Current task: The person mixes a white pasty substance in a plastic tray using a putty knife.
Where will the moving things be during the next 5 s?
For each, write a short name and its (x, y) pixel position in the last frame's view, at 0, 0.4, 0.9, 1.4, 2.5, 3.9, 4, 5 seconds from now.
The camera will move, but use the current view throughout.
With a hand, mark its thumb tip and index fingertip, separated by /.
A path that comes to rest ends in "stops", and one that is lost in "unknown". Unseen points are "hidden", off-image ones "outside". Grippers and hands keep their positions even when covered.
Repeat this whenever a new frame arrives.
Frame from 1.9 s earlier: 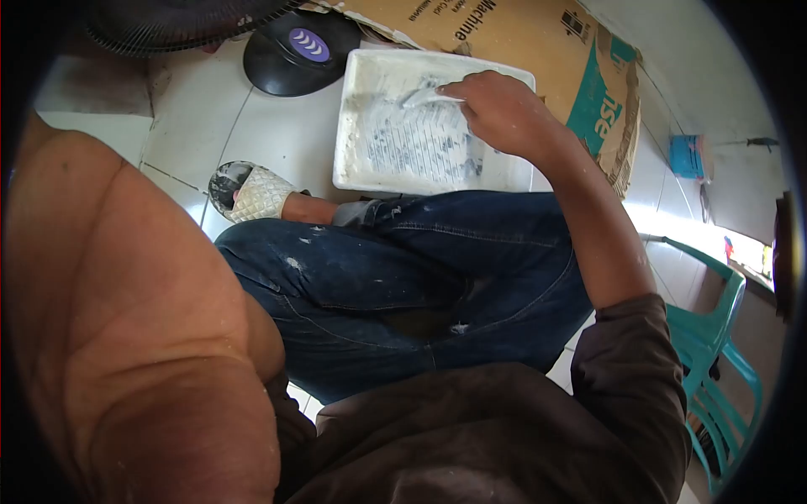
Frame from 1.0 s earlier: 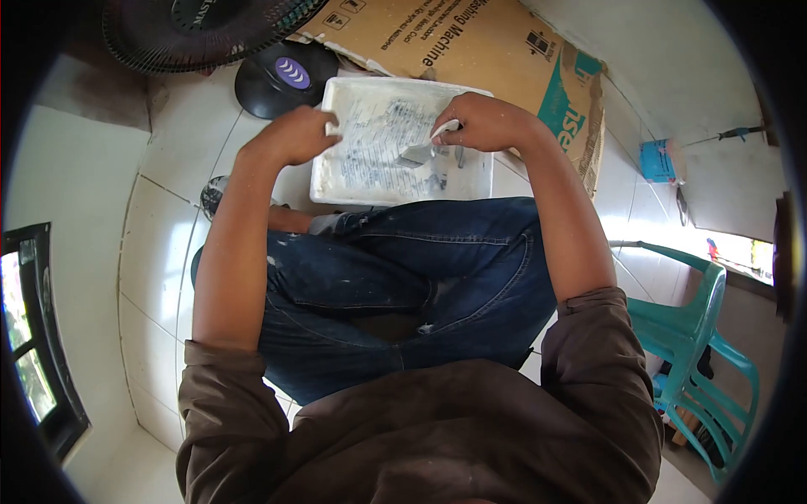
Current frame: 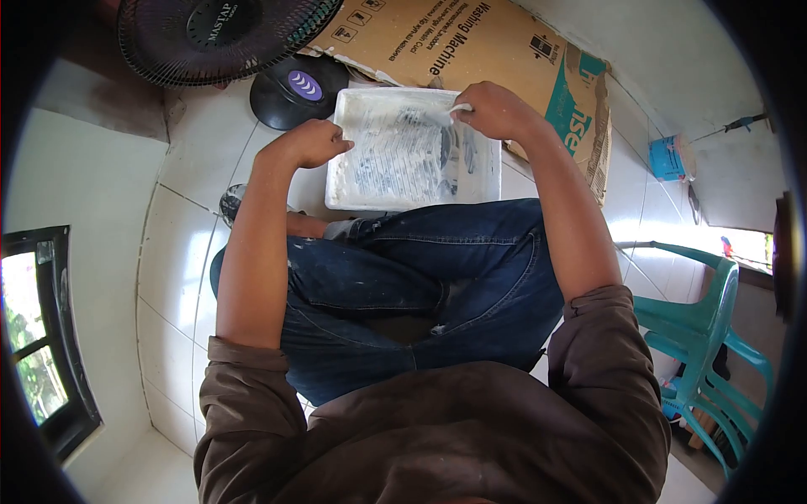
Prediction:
white-handled paint brush: (449, 115) (415, 161) (427, 119) (432, 122) (451, 153) (467, 130) (464, 160) (484, 111)
right hand: (457, 121)/(460, 113) (431, 157)/(431, 148) (441, 122)/(446, 113) (442, 121)/(448, 115) (465, 152)/(465, 140) (480, 125)/(476, 118) (478, 145)/(473, 138) (498, 110)/(493, 101)

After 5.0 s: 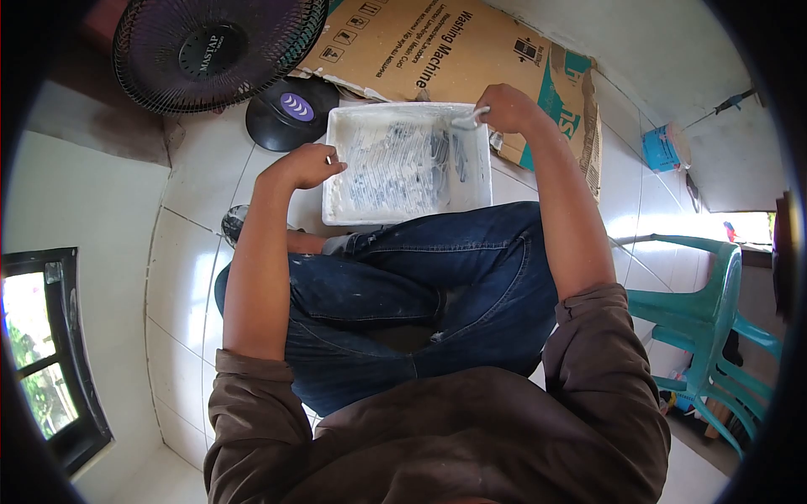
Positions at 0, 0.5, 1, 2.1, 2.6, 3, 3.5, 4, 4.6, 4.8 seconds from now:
white-handled paint brush: (469, 120) (470, 124) (466, 127) (465, 128) (469, 174) (465, 123) (469, 139) (478, 145) (452, 140) (429, 139)
left hand: (343, 167)/(331, 166) (345, 169)/(334, 166) (344, 169)/(332, 167) (345, 169)/(334, 167) (343, 168)/(333, 165) (343, 168)/(332, 167) (344, 168)/(333, 166) (342, 167)/(332, 166) (344, 166)/(336, 163) (380, 149)/(370, 134)
right hand: (482, 118)/(477, 108) (485, 124)/(478, 119) (487, 118)/(479, 113) (484, 117)/(477, 111) (481, 164)/(476, 158) (480, 125)/(474, 115) (472, 134)/(473, 120) (490, 134)/(492, 127) (453, 125)/(455, 125) (437, 119)/(438, 123)

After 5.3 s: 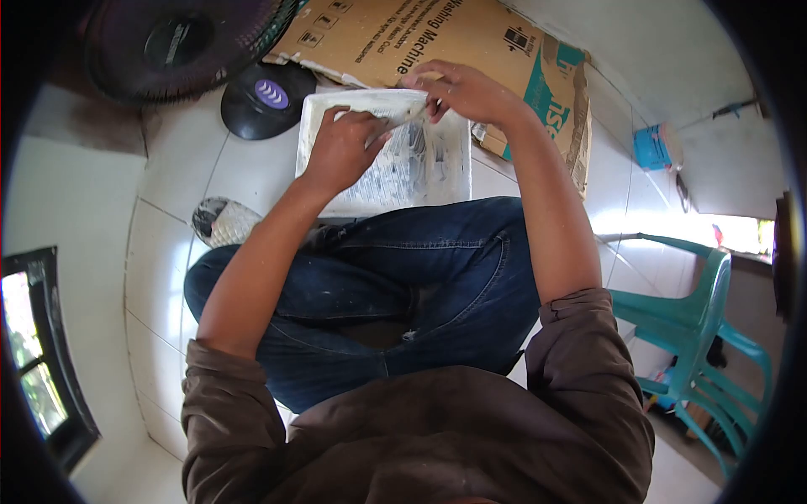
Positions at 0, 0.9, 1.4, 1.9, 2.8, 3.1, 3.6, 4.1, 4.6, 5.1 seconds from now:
white-handled paint brush: (393, 121) (436, 145) (418, 136) (433, 117) (412, 117) (427, 140) (365, 114) (324, 97) (330, 95) (316, 84)
left hand: (387, 138)/(384, 129) (431, 145)/(428, 149) (448, 144)/(443, 149) (462, 142)/(452, 145) (446, 137)/(439, 141) (425, 135)/(422, 141) (371, 117)/(357, 106) (325, 86)/(324, 91) (311, 81)/(321, 86) (297, 75)/(304, 74)
right hand: (412, 83)/(415, 85) (469, 46)/(473, 60) (465, 51)/(471, 66) (464, 54)/(473, 63) (460, 54)/(469, 63) (453, 63)/(463, 70) (401, 117)/(394, 99) (333, 129)/(341, 109) (283, 177)/(324, 139) (343, 144)/(337, 140)

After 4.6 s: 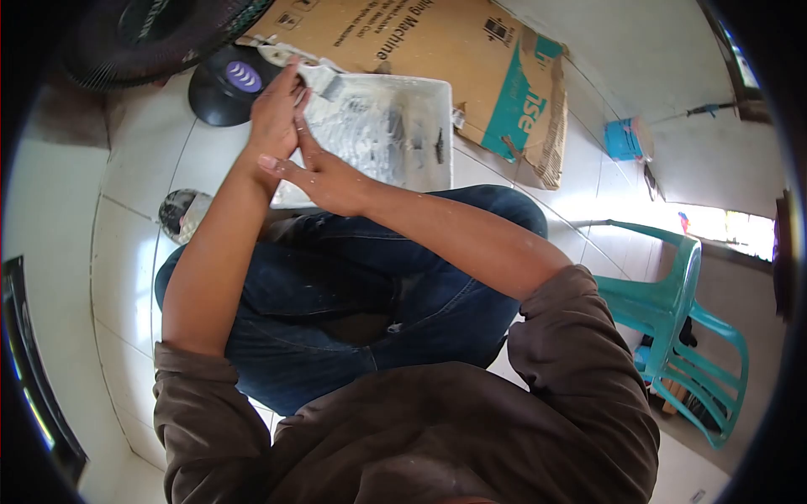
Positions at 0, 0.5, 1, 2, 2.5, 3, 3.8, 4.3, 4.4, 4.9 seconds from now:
white-handled paint brush: (311, 77) (298, 64) (348, 86) (442, 128) (449, 122) (453, 116) (457, 126) stops
left hand: (293, 61)/(301, 67) (280, 54)/(284, 54) (349, 94)/(337, 86) (302, 59)/(291, 47) (294, 56)/(285, 50) (304, 63)/(294, 56) (307, 65)/(298, 56) (305, 67)/(298, 54) (306, 66)/(297, 53) (313, 68)/(304, 55)
right hand: (265, 164)/(304, 124) (329, 129)/(320, 124) (356, 113)/(363, 101) (426, 110)/(433, 123) (434, 114)/(436, 127) stops

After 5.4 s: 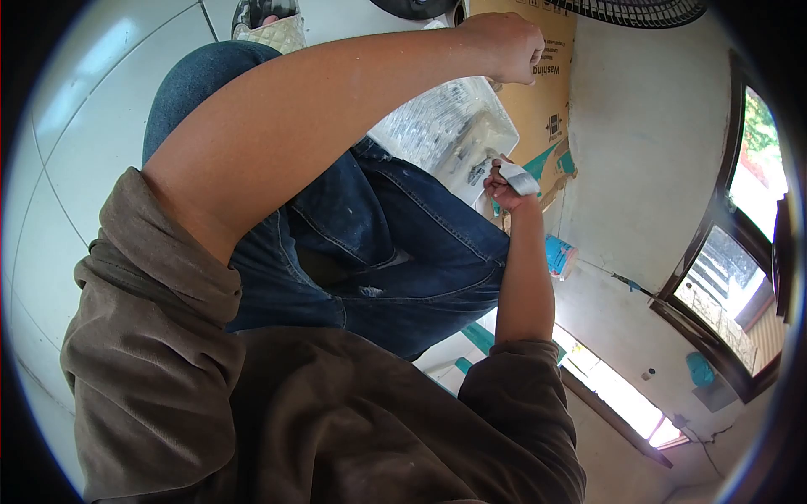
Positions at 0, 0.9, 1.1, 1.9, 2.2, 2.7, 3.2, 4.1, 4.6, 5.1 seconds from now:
white-handled paint brush: (514, 175) (494, 175) (497, 176) (493, 174) (485, 166) (474, 169) (481, 165) (486, 158) stops
left hand: (528, 81)/(527, 63) (525, 85)/(521, 63) (532, 82)/(529, 64) (516, 83)/(512, 68) (484, 64)/(480, 51) (422, 40)/(425, 35) (422, 43)/(426, 40) (419, 46)/(423, 39) (415, 53)/(420, 38) (413, 55)/(421, 32)
right hand: (504, 155)/(497, 162) (506, 160)/(489, 156) (506, 156)/(494, 155) (500, 154)/(488, 158) (495, 159)/(485, 174) (489, 156)/(483, 176) (494, 153)/(490, 172) (498, 139)/(498, 155) stops

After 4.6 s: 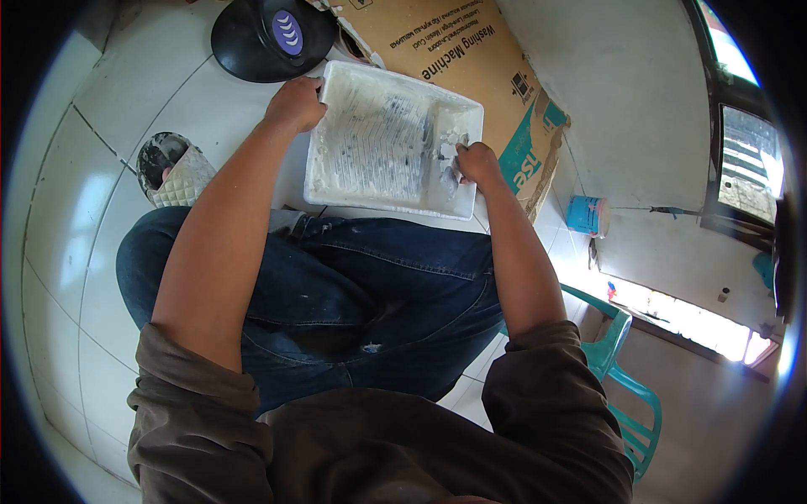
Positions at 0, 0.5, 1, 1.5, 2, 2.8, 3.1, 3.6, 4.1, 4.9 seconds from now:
white-handled paint brush: (451, 164) (452, 163) (451, 180) (451, 174) (449, 172) (447, 176) (450, 182) (454, 184) (457, 188) (453, 179)
right hand: (457, 145)/(464, 163) (454, 141)/(465, 157) (455, 157)/(466, 179) (452, 154)/(462, 173) (453, 148)/(465, 166) (450, 159)/(465, 182) (451, 167)/(464, 190) (448, 167)/(468, 187) (458, 168)/(470, 192) (457, 166)/(470, 175)

